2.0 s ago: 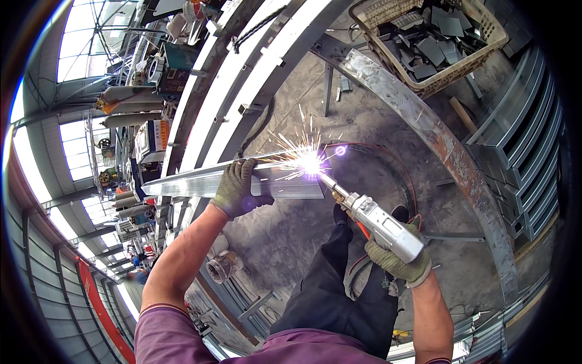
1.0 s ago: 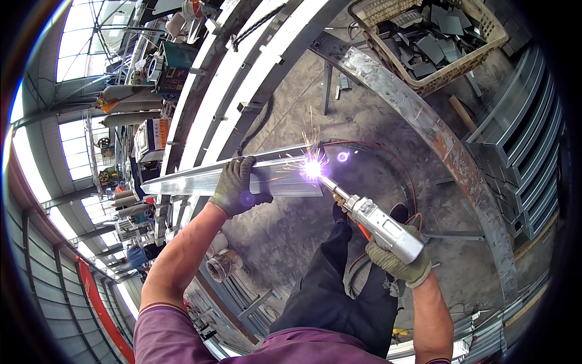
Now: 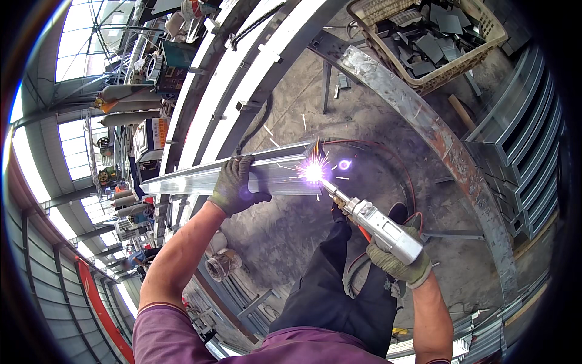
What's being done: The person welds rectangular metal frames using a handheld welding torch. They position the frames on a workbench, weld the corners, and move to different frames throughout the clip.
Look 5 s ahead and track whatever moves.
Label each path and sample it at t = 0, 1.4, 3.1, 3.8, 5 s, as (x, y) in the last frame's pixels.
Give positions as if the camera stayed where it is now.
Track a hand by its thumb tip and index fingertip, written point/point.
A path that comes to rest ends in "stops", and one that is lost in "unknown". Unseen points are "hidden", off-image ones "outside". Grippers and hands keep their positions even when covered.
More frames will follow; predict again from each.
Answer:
silver handheld welding torch: (379, 226) (380, 231) (383, 237) (383, 239) (499, 120)
left hand: (266, 201)/(250, 154) (267, 200)/(250, 155) (266, 198)/(250, 155) (266, 197)/(250, 155) (270, 203)/(253, 166)
right hand: (371, 251)/(369, 237) (376, 253)/(371, 237) (378, 260)/(375, 241) (377, 263)/(375, 245) (470, 131)/(475, 130)

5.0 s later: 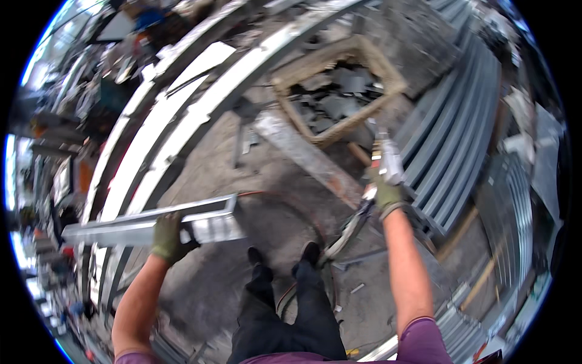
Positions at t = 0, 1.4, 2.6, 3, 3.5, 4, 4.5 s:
long rectangular metal frame: (145, 229) (142, 223) (130, 213) (130, 213) (130, 213) (207, 245) (211, 248)
silver handheld welding torch: (386, 159) hidden (372, 155) stops
left hand: (197, 248)/(181, 214) (231, 225)/(227, 217) (130, 255)/(118, 247) (121, 236)/(119, 225) (131, 220)/(132, 218) (137, 203)/(138, 200) (143, 194)/(144, 191)
right hand: (367, 171)/(372, 169) (337, 200)/(349, 188) (308, 255)/(309, 252) (244, 285)/(250, 284) (221, 274)/(225, 273) (175, 241)/(176, 243) (168, 242)/(167, 242)

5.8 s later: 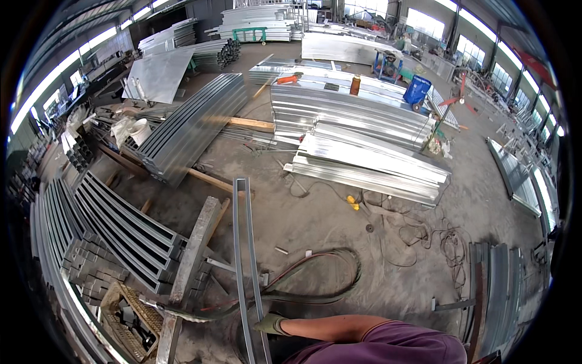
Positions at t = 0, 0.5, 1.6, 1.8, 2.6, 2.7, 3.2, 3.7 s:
long rectangular metal frame: (252, 300) (265, 268) (253, 188) (252, 174) (232, 141) (230, 134) (224, 122) (222, 134)
left hand: outside (248, 357)/(247, 359) (248, 221)/(244, 230) (244, 198)/(241, 206) (214, 150)/(209, 157) (212, 148)/(208, 153) (214, 137)/(210, 142) (214, 147)/(213, 150)
right hand: (253, 327)/(262, 328) (262, 297)/(271, 300) (252, 192)/(257, 198) (252, 180)/(259, 184) (241, 133)/(241, 135) (239, 124)/(240, 126) (239, 117)/(239, 119) (243, 127)/(244, 129)

